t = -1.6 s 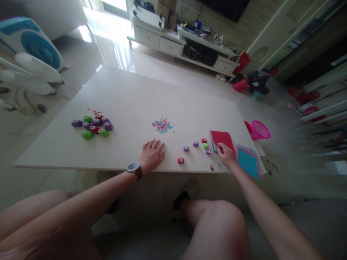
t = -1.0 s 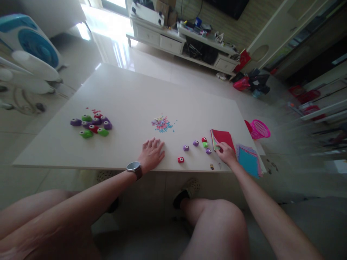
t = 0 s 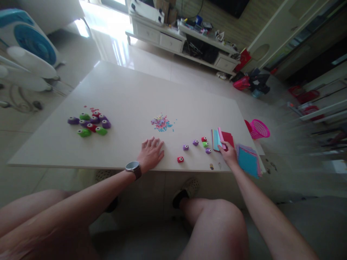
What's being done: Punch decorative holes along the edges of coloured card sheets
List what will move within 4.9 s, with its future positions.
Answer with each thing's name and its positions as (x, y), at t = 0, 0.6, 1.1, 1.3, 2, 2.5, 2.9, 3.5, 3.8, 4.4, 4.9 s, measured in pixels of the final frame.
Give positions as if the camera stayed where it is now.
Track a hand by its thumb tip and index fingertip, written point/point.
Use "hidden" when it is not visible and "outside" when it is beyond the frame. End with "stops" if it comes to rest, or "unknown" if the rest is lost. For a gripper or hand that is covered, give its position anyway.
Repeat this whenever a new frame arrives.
light blue card sheet: (216, 139) (216, 139) (216, 140) (216, 140) (215, 139) (199, 123) (165, 136) (160, 156) (161, 156) (158, 163) (156, 166)
red craft punch: (181, 160) (181, 160) (181, 160) (181, 160) (181, 160) (181, 160) (181, 160) (181, 160) (192, 157) (185, 150) (194, 155)
left hand: (163, 151)/(164, 143) (163, 151)/(164, 143) (163, 151)/(164, 143) (163, 151)/(164, 143) (163, 151)/(163, 143) (169, 147)/(167, 140) (158, 142)/(157, 134) (150, 155)/(159, 140) (159, 162)/(165, 154) (159, 160)/(164, 150) (158, 164)/(163, 152)
right hand: (219, 146)/(221, 143) (219, 145)/(219, 144) (221, 144)/(221, 145) (220, 143)/(221, 146) (220, 140)/(220, 143) (207, 131)/(208, 135) (184, 134)/(186, 139) (183, 162)/(182, 160) (194, 157)/(192, 156) (185, 151)/(182, 148) (196, 156)/(193, 155)

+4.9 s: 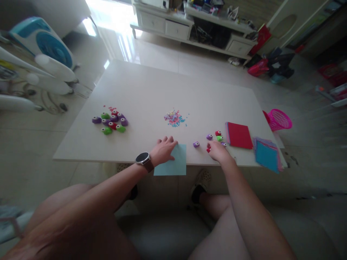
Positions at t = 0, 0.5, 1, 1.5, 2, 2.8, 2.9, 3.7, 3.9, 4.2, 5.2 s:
red craft punch: (209, 149) (196, 149) (192, 147) (190, 147) (189, 147) (187, 149) stops
left hand: (174, 158)/(177, 146) (174, 159)/(179, 146) (173, 163)/(176, 147) (172, 163)/(178, 146) (173, 162)/(175, 152) (173, 162)/(177, 151) (173, 162)/(177, 150) (175, 160)/(176, 153) (176, 157)/(176, 153) (177, 157)/(176, 154) (185, 147)/(177, 148)
right hand: (211, 150)/(207, 149) (195, 150)/(192, 143) (194, 149)/(191, 148) (191, 148)/(189, 148) (190, 149)/(188, 148) (187, 152)/(185, 151) (185, 152)/(185, 150) (184, 149)/(184, 150) (183, 149)/(184, 149) (183, 149)/(188, 148) (182, 149)/(188, 149)

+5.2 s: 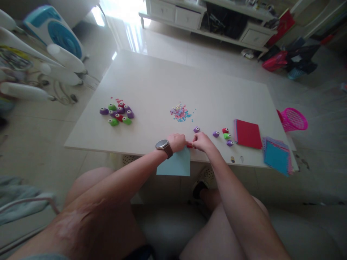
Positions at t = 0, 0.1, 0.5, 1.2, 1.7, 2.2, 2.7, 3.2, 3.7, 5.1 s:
red craft punch: (190, 145) (190, 145) (190, 145) (192, 145) (201, 143) (201, 144) (200, 145) (200, 144) (195, 139) hidden
right hand: (187, 145)/(193, 145) (187, 144)/(193, 145) (187, 144)/(193, 145) (192, 145)/(195, 142) (203, 144)/(200, 144) (196, 143)/(189, 133) (202, 141)/(199, 136) (202, 145)/(199, 145) (196, 141)/(194, 138) (189, 140)/(186, 138)

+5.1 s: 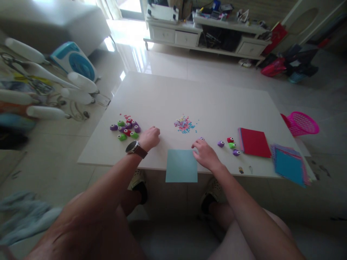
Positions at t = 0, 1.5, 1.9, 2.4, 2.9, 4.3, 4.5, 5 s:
purple craft punch: (201, 140) (198, 153) (197, 153) (198, 153) (198, 153) (195, 155) stops
left hand: (156, 138)/(159, 136) (182, 159)/(182, 152) (182, 159)/(182, 152) (183, 159)/(182, 152) (183, 159)/(182, 152) (185, 161)/(185, 156) (184, 161)/(186, 156) (190, 159)/(186, 155)
right hand: (194, 151)/(192, 150) (200, 154)/(198, 153) (199, 155)/(198, 153) (200, 155)/(199, 153) (199, 154)/(198, 153) (195, 155)/(195, 155) stops

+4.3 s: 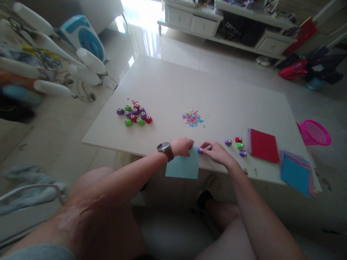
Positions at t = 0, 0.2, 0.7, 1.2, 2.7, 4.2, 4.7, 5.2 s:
purple craft punch: (201, 150) (201, 150) (199, 150) (199, 151) (208, 149) (214, 149) (211, 145) (180, 132)
left hand: (188, 155)/(190, 150) (188, 155)/(190, 150) (194, 154)/(190, 150) (202, 149)/(190, 148) (189, 148)/(189, 149) (193, 131)/(196, 131) (203, 133)/(203, 133) (184, 137)/(182, 132)
right hand: (200, 150)/(200, 150) (200, 150)/(200, 150) (198, 150)/(201, 149) (199, 152)/(202, 150) (209, 152)/(202, 151) (216, 150)/(211, 148) (212, 147)/(209, 144) (196, 145)/(194, 138)

